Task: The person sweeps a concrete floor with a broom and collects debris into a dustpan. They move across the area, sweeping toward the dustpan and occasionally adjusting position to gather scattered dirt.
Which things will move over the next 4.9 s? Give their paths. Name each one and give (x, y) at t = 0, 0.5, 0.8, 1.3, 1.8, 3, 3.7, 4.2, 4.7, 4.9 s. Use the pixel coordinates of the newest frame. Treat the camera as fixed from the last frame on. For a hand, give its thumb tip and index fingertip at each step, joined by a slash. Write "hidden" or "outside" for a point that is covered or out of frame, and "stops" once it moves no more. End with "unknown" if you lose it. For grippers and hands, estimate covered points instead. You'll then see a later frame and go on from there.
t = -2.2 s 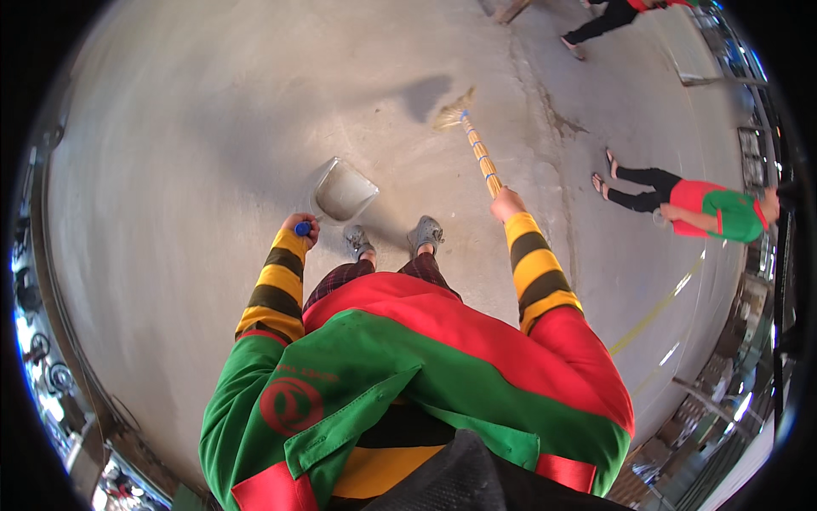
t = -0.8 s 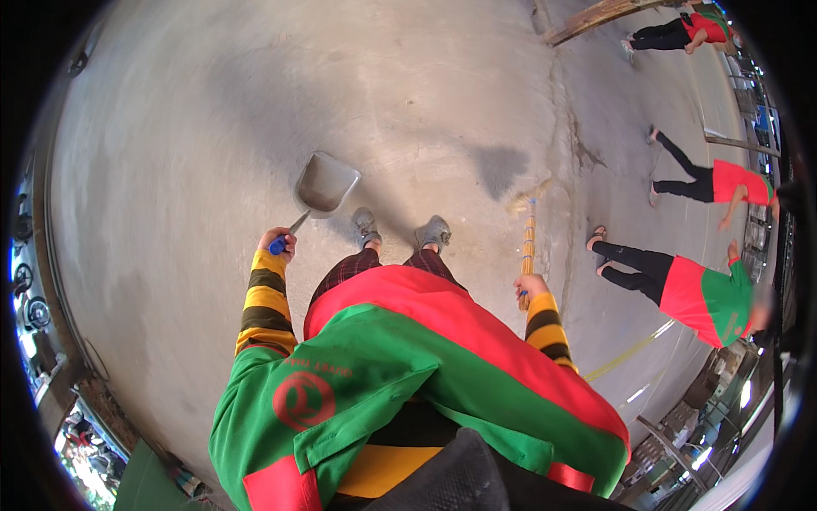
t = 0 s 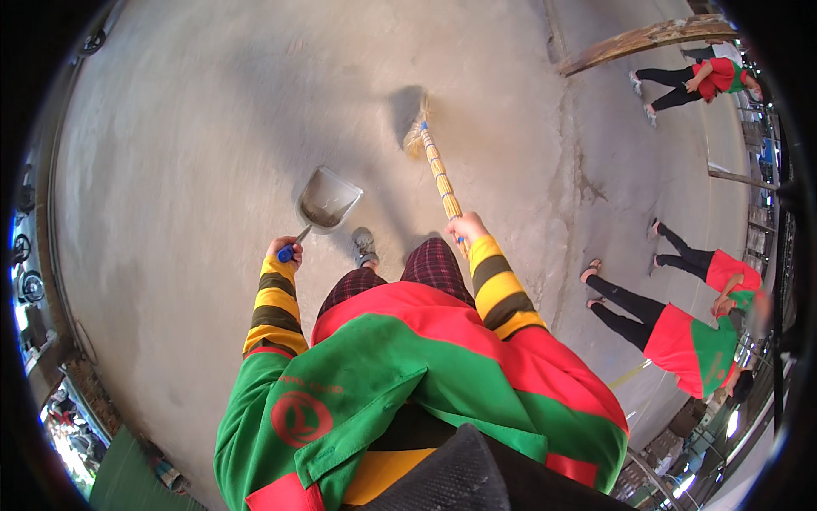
straw broom with yellow handle: (433, 156) (524, 192) (534, 184) (456, 101) (443, 4) outside outside outside outside outside
metal dustpan with blue-tipped long handle: (328, 202) (332, 195) (336, 194) (365, 226) (379, 192) (522, 94) (462, 3) outside (475, 2) (477, 5)
left hand: (294, 237)/(293, 242) (307, 214)/(306, 219) (312, 249)/(312, 254) (399, 263)/(405, 266) (421, 186)/(426, 187) (561, 103)/(562, 104) (518, 28)/(516, 28) (521, 11)/(520, 12) (508, 12)/(511, 11) (509, 13)/(510, 15)
right hand: (448, 230)/(452, 229) (523, 238)/(526, 238) (519, 193)/(523, 192) (475, 79)/(478, 80) outside outside outside outside outside outside

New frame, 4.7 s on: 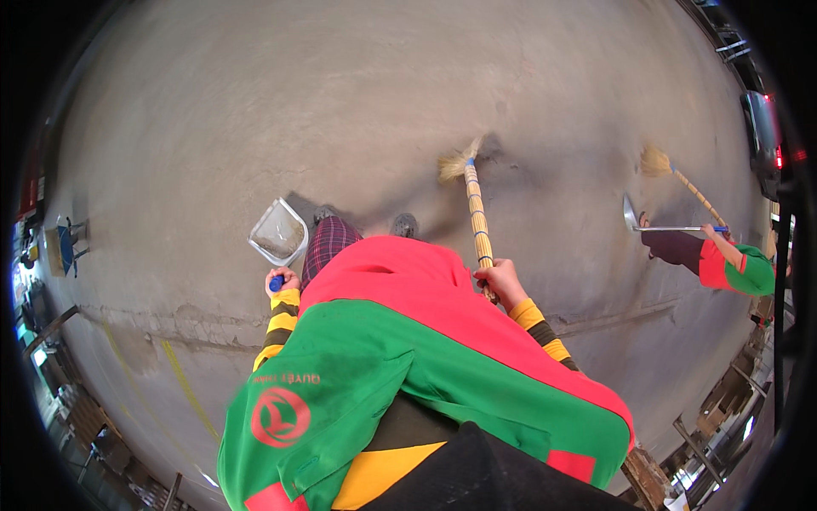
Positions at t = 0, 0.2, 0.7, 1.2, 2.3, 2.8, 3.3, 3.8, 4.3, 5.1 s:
straw broom with yellow handle: (474, 194) (427, 155) (345, 104) (452, 114) (499, 116) (501, 84) (456, 110) (502, 104) (441, 90) (421, 86)
metal dustpan with blue-tipped long handle: (278, 234) (281, 238) (272, 217) (274, 127) (364, 75) (413, 37) (450, 26) (444, 51) (437, 53) (435, 50)
left hand: (269, 268)/(271, 272) (267, 269)/(270, 271) (249, 253)/(252, 255) (262, 171)/(263, 175) (332, 76)/(328, 80) (380, 25)/(377, 25) (402, 14)/(400, 13) (406, 14)/(404, 13) (398, 23)/(397, 21) (409, 24)/(408, 23)
right hand: (478, 272)/(480, 273) (455, 235)/(461, 236) (362, 153)/(367, 153) (441, 173)/(449, 177) (471, 162)/(473, 165) (473, 95)/(473, 98) (414, 109)/(411, 110) (468, 100)/(461, 101) (385, 87)/(384, 90) (355, 76)/(359, 88)

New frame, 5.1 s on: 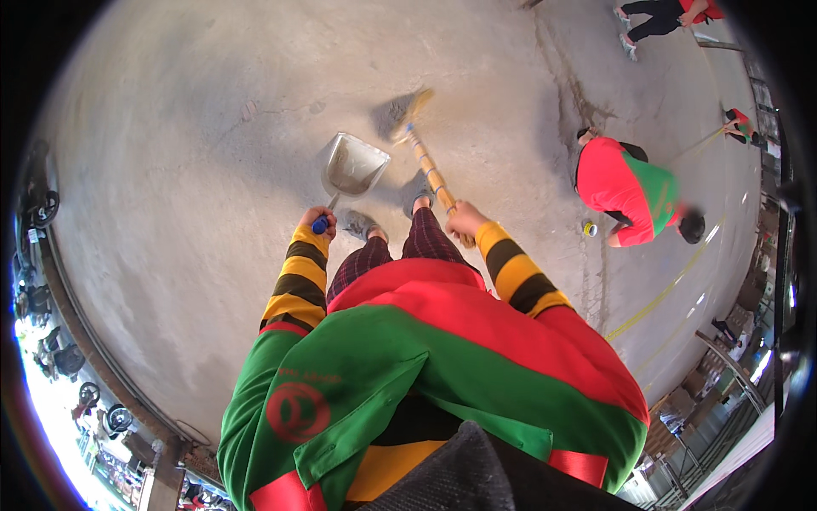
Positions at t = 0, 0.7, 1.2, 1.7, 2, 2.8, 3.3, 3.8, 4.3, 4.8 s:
straw broom with yellow handle: (425, 160) (457, 122) (395, 201) (400, 181) (437, 142) (411, 195) (385, 197) (392, 137) (350, 178) (384, 204)
metal dustpan with blue-tipped long handle: (355, 166) (351, 172) (345, 179) (347, 185) (338, 197) (328, 197) (325, 189) (317, 192) (316, 205) (332, 205)
left hand: (330, 211)/(328, 213) (334, 207)/(332, 210) (333, 204)/(332, 208) (330, 210)/(327, 214) (309, 232)/(306, 235) (306, 232)/(304, 234) (310, 219)/(308, 221) (291, 241)/(290, 244) (300, 240)/(298, 243) (297, 246)/(296, 250)
right hand: (449, 228)/(452, 218) (493, 202)/(495, 190) (455, 251)/(454, 245) (477, 267)/(476, 255) (465, 213)/(469, 210) (482, 267)/(483, 261) (452, 243)/(455, 240) (456, 187)/(459, 182) (397, 210)/(399, 207) (423, 241)/(423, 238)

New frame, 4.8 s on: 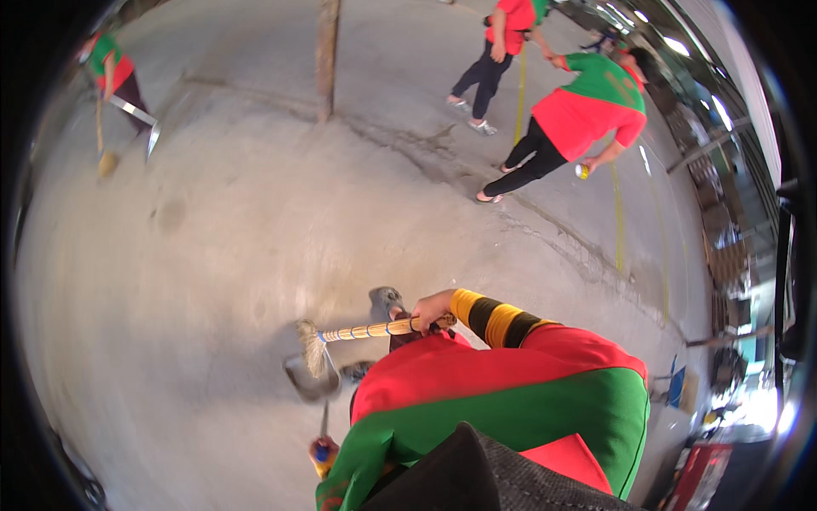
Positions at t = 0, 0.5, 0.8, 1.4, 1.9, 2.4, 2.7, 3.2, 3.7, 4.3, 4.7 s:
straw broom with yellow handle: (354, 333) (438, 257) (479, 270) (465, 291) (442, 264) (391, 218) (344, 222) (334, 226) (367, 208) (272, 243) (272, 165)
metal dustpan with blue-tipped long handle: (313, 376) (297, 339) (294, 303) (318, 272) (299, 263) (284, 257) (287, 271) (286, 311) (288, 304) (256, 316) (260, 314)
left hand: (313, 438)/(316, 442) (307, 390)/(312, 394) (303, 344)/(305, 347) (311, 304)/(314, 303) (294, 292)/(296, 294) (284, 306)/(288, 308) (298, 320)/(301, 321) (289, 338)/(292, 337) (292, 332)/(297, 333) (274, 349)/(279, 349) (280, 335)/(284, 332)
right hand: (423, 335)/(420, 332) (448, 299)/(451, 301) (475, 304)/(477, 308) (461, 307)/(466, 310) (430, 276)/(436, 279) (386, 249)/(389, 248) (362, 252)/(365, 248) (407, 247)/(410, 245) (396, 237)/(399, 235) (327, 234)/(327, 228) (316, 173)/(317, 169)

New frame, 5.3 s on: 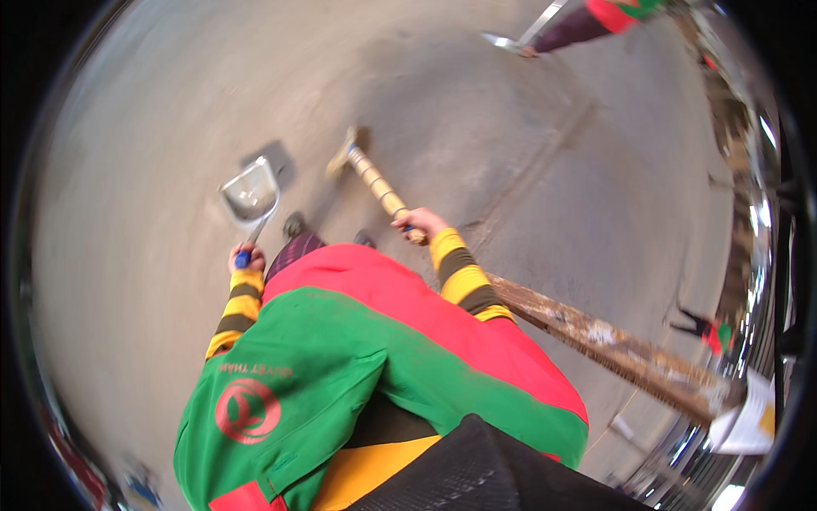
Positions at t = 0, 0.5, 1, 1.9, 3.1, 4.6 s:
straw broom with yellow handle: (370, 176) (436, 176) (386, 41) (355, 28) (380, 33) (224, 30)
metal dustpan with blue-tipped long handle: (251, 194) (244, 181) (239, 158) (239, 131) (238, 142) (211, 117)
left hand: (239, 243)/(240, 248) (245, 237)/(248, 238) (239, 199)/(242, 204) (248, 162)/(250, 166) (240, 175)/(243, 178) (232, 146)/(239, 146)
right hand: (396, 226)/(402, 226) (442, 212)/(444, 212) (399, 66)/(402, 68) (397, 51)/(398, 52) (452, 61)/(447, 58) (270, 29)/(268, 30)

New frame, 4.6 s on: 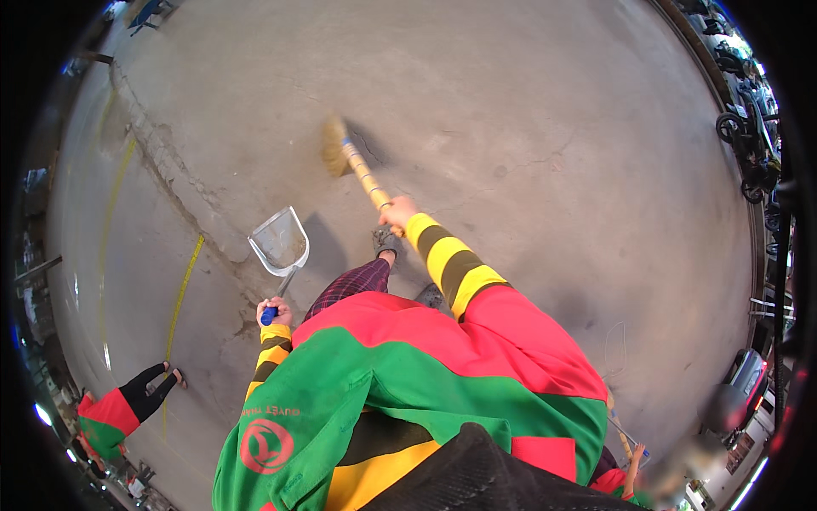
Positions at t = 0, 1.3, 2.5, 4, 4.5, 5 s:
straw broom with yellow handle: (359, 166) (323, 219) (376, 342) (502, 377) (372, 298) (438, 293)
metal dustpan with blue-tipped long handle: (280, 243) (271, 263) (276, 303) (273, 268) (283, 261) (285, 269)
left hand: (264, 299)/(268, 300) (232, 337)/(244, 334) (228, 333)/(243, 325) (251, 285)/(251, 287) (244, 292)/(245, 296) (238, 309)/(239, 311)
right hand: (383, 221)/(387, 213) (326, 264)/(332, 259) (359, 393)/(374, 382) (448, 426)/(455, 426) (395, 394)/(401, 379) (419, 342)/(423, 334)

